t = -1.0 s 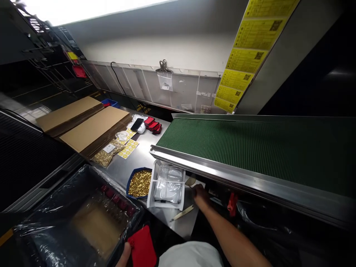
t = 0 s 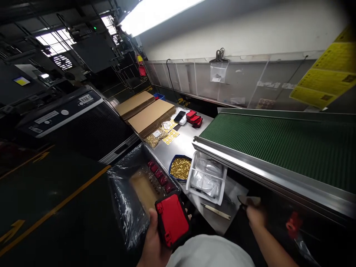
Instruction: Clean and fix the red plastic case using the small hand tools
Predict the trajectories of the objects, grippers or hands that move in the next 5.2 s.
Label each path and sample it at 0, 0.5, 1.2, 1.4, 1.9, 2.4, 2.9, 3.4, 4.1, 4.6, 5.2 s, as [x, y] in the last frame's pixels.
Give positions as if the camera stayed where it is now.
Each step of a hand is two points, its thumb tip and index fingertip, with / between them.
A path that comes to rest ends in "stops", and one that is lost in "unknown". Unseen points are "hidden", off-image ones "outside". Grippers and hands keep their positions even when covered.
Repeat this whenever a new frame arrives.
red and black plastic case: [173, 220] [164, 223] [163, 229] [166, 230] [163, 234] [171, 244] [172, 230] [164, 240] [161, 233] [160, 246] [176, 243]
flat wooden-handled brush: [217, 198] [173, 249] [171, 244] [200, 210] [228, 191] [234, 189] [229, 188] stops
left hand: [153, 207]/[175, 203] [148, 213]/[166, 200] [150, 213]/[165, 202] [147, 208]/[167, 199] [147, 211]/[171, 206] [150, 219]/[175, 214] [177, 264]/[169, 203] outside/[158, 210] [132, 240]/[151, 206] [136, 215]/[161, 200] [160, 202]/[178, 210]

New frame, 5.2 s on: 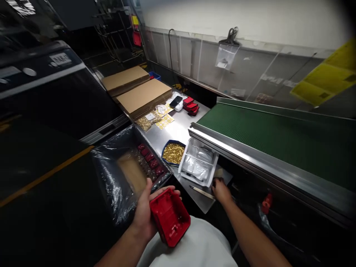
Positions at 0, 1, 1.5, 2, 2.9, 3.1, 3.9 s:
red and black plastic case: [170, 217] [172, 233] [166, 218] [162, 218] [167, 225] [164, 222] [164, 226]
small metal nippers: hidden [222, 192] [168, 205] [164, 207] [170, 203] [168, 206] [165, 206]
left hand: [155, 181]/[172, 189] [157, 191]/[178, 194] [152, 183]/[172, 184] [148, 184]/[171, 185] [156, 184]/[175, 189] [151, 183]/[173, 187] [151, 186]/[173, 189]
right hand: [212, 186]/[212, 182] [219, 192]/[223, 193] [168, 211]/[164, 212] [160, 210]/[158, 216] [171, 209]/[168, 210] [167, 214]/[166, 216] [168, 216]/[162, 209]

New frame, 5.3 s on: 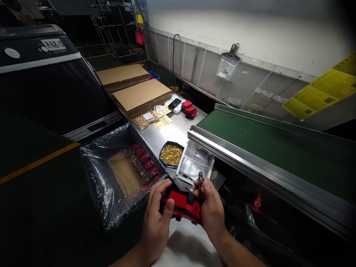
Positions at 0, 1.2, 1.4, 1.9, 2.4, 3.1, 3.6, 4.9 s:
red and black plastic case: [183, 206] [192, 203] [194, 205] [195, 220] [197, 212] [197, 204] [206, 202] [222, 198]
small metal nippers: [200, 180] [211, 180] [211, 182] [208, 189] [224, 180] [208, 184] stops
right hand: [205, 183]/[194, 186] [218, 179]/[205, 186] [219, 181]/[206, 187] [215, 189]/[203, 200] [230, 184]/[220, 181] [209, 182]/[209, 182] [216, 203]/[212, 186] unknown

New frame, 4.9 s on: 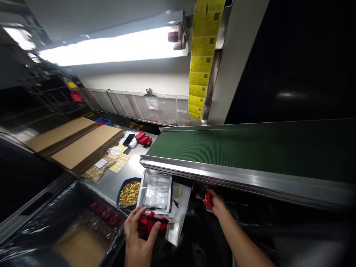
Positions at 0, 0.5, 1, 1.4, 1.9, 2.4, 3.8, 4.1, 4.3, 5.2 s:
red and black plastic case: [152, 221] [160, 211] [177, 239] [140, 256] [82, 265] [86, 245] outside outside outside outside
small clear plastic bag: hidden hidden hidden hidden hidden hidden [147, 200] [153, 194] stops
left hand: [154, 219]/[144, 209] [162, 207]/[152, 200] [172, 233]/[163, 218] [131, 250]/[124, 239] outside/[64, 242] outside/[72, 232] [65, 260]/[85, 250] unknown

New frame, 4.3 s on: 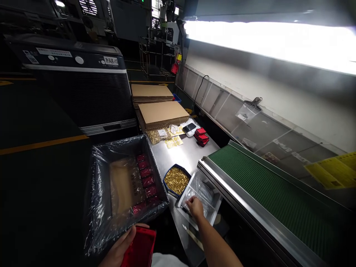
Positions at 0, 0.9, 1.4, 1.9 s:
red and black plastic case: [139, 248] [149, 248] [152, 246] [148, 239]
small clear plastic bag: [196, 200] [197, 199] [197, 199] [185, 203]
left hand: [138, 227]/[147, 228] [148, 226]/[154, 226] [150, 221]/[157, 226] [150, 211]/[153, 219]
right hand: [187, 199]/[189, 203] [187, 199]/[188, 202] [193, 194]/[192, 200] [183, 197]/[182, 201]

